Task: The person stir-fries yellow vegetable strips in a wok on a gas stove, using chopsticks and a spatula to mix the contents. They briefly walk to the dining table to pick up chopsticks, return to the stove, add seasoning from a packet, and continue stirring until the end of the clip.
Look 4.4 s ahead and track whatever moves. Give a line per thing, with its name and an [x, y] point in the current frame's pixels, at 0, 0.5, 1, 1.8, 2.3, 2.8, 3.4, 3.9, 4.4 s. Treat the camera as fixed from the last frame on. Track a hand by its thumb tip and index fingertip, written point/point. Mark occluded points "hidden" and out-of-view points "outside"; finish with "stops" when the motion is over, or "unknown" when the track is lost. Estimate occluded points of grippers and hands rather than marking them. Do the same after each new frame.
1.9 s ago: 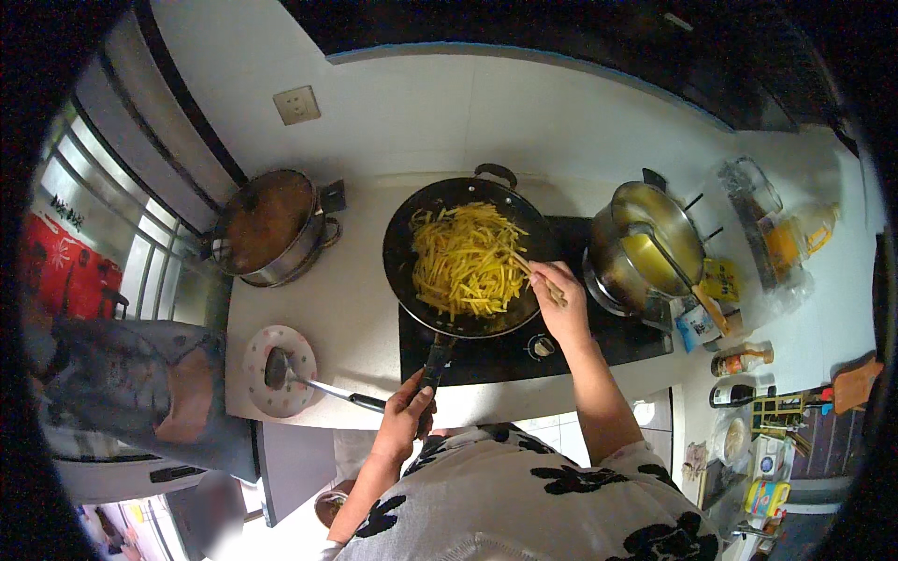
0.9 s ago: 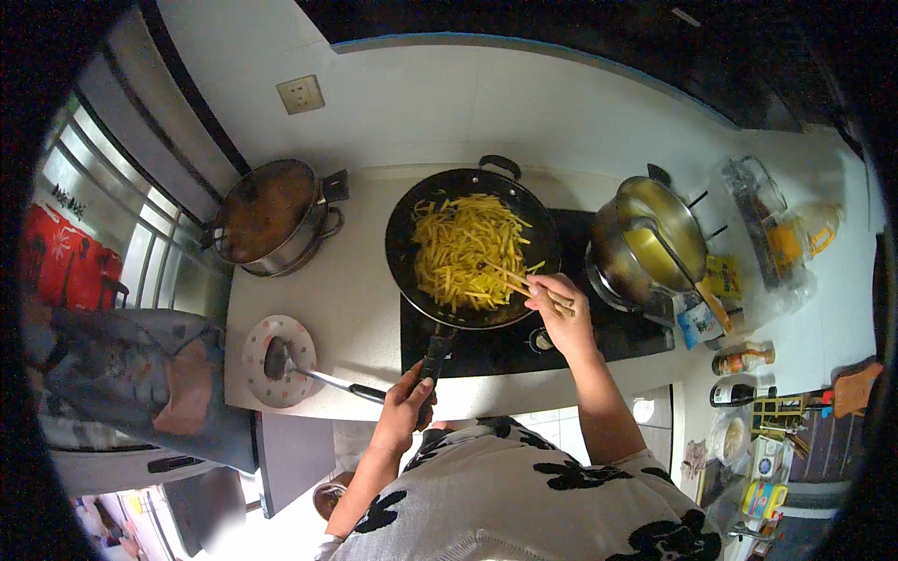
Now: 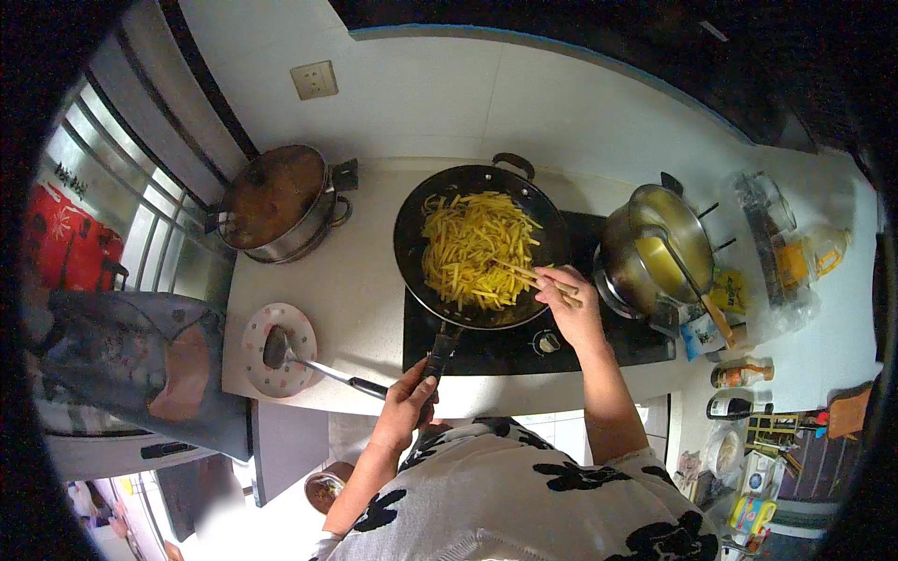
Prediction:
pair of wooden chopsticks: [537, 280] [560, 272] [360, 419] [249, 514] [525, 300] [609, 330] [567, 295] [592, 313] [594, 313]
left hand: [434, 379]/[430, 361] [435, 377]/[432, 358] [455, 362]/[454, 350] [457, 357]/[460, 354] [437, 375]/[444, 370] [433, 379]/[428, 360] [421, 379]/[412, 363] stops
right hand: [542, 280]/[539, 274] [593, 267]/[579, 267] [390, 385]/[377, 387] [243, 499]/[241, 497] [602, 318]/[574, 301] [629, 345]/[624, 329] [567, 297]/[568, 288] [607, 319]/[600, 309] [609, 319]/[600, 309]

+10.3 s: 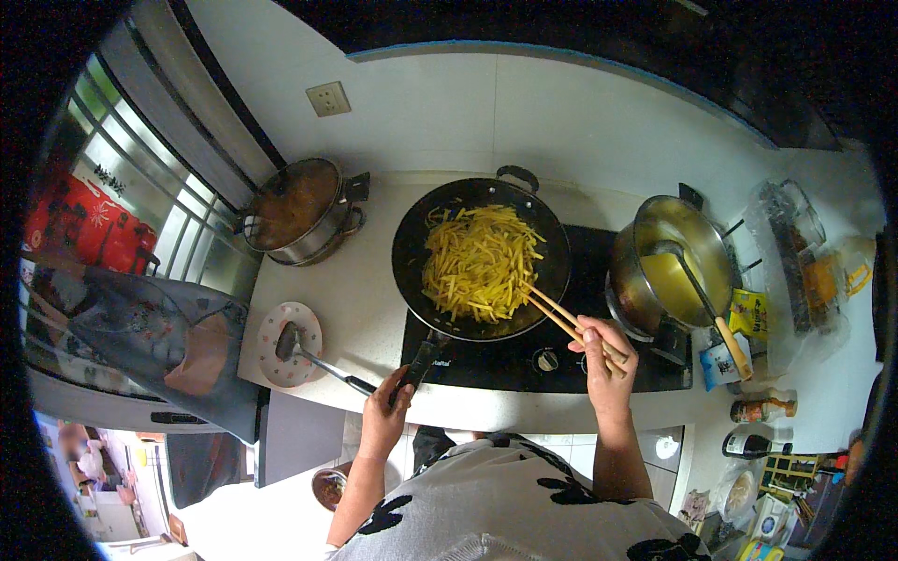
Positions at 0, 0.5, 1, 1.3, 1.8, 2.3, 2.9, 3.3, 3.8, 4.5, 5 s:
pair of wooden chopsticks: [575, 328] [572, 325] [569, 292] [547, 233] [568, 239] [519, 303] [550, 254] [491, 310] [568, 254] [544, 280] [531, 269]
yellow vegetable strips: [480, 262] [480, 262] [480, 264] [478, 264] [478, 268] [460, 269] [478, 264] [459, 264] [476, 262] [474, 258] [462, 262]
right hand: [590, 332]/[583, 320] [585, 327]/[577, 315] [575, 285]/[574, 281] [549, 233]/[546, 224] [575, 232]/[574, 228] [519, 306]/[510, 296] [554, 249]/[550, 245] [507, 313]/[497, 307] [574, 246]/[570, 243] [551, 288]/[544, 279] [536, 265]/[531, 258]

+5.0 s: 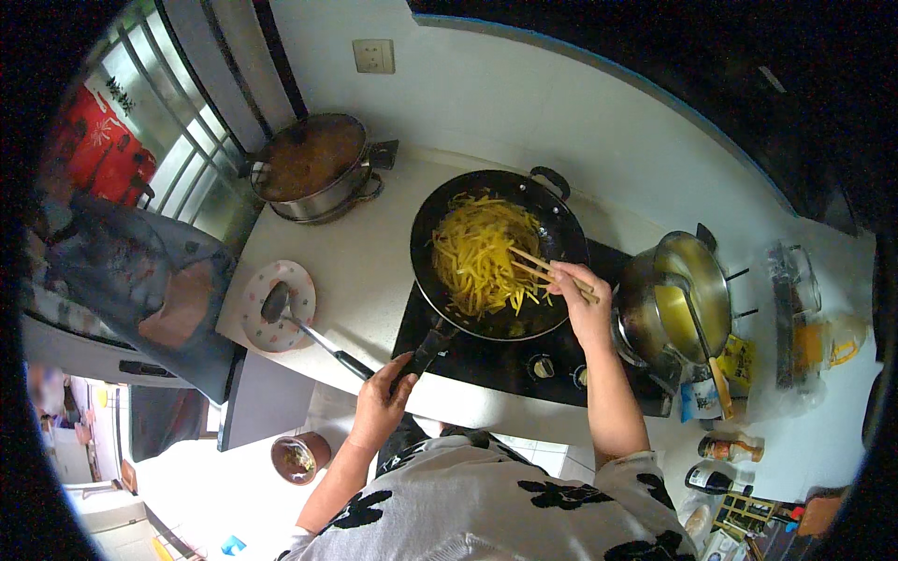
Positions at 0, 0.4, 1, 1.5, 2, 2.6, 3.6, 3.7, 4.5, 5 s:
pair of wooden chopsticks: [553, 275] [502, 278] [515, 253] [575, 256] [530, 272] [568, 255] [560, 302] [551, 322] [592, 278] [563, 290]
left hand: [413, 380]/[409, 359] [417, 378]/[412, 358] [416, 379]/[410, 356] [414, 380]/[409, 358] [416, 378]/[411, 357] [414, 379]/[408, 358] [416, 379]/[410, 356] [414, 379]/[408, 356] [415, 374]/[411, 356] [433, 370]/[426, 350]
right hand: [559, 272]/[554, 265] [498, 281]/[495, 270] [513, 253]/[511, 244] [580, 248]/[576, 244] [545, 275]/[536, 265] [569, 249]/[564, 245] [565, 306]/[559, 297] [556, 322]/[553, 314] [586, 278]/[584, 266] [579, 291]/[569, 287]

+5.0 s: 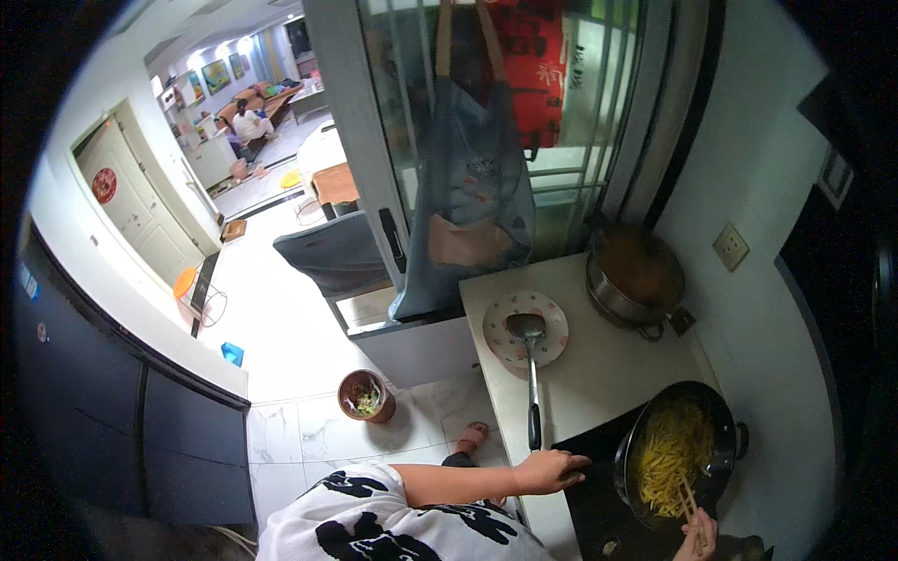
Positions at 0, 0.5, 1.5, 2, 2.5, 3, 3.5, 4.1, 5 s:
pair of wooden chopsticks: [692, 511] [695, 487] [672, 554] [672, 552] [668, 549] [670, 549] [674, 547] [673, 552] [672, 555]
left hand: [583, 479]/[589, 463] [578, 471]/[587, 455] stops
right hand: [698, 520]/[695, 512] [693, 485]/[695, 476] [682, 554]/[681, 548] [678, 553]/[679, 546] [672, 550]/[675, 544] [672, 550]/[676, 543] [676, 551]/[679, 545] stops

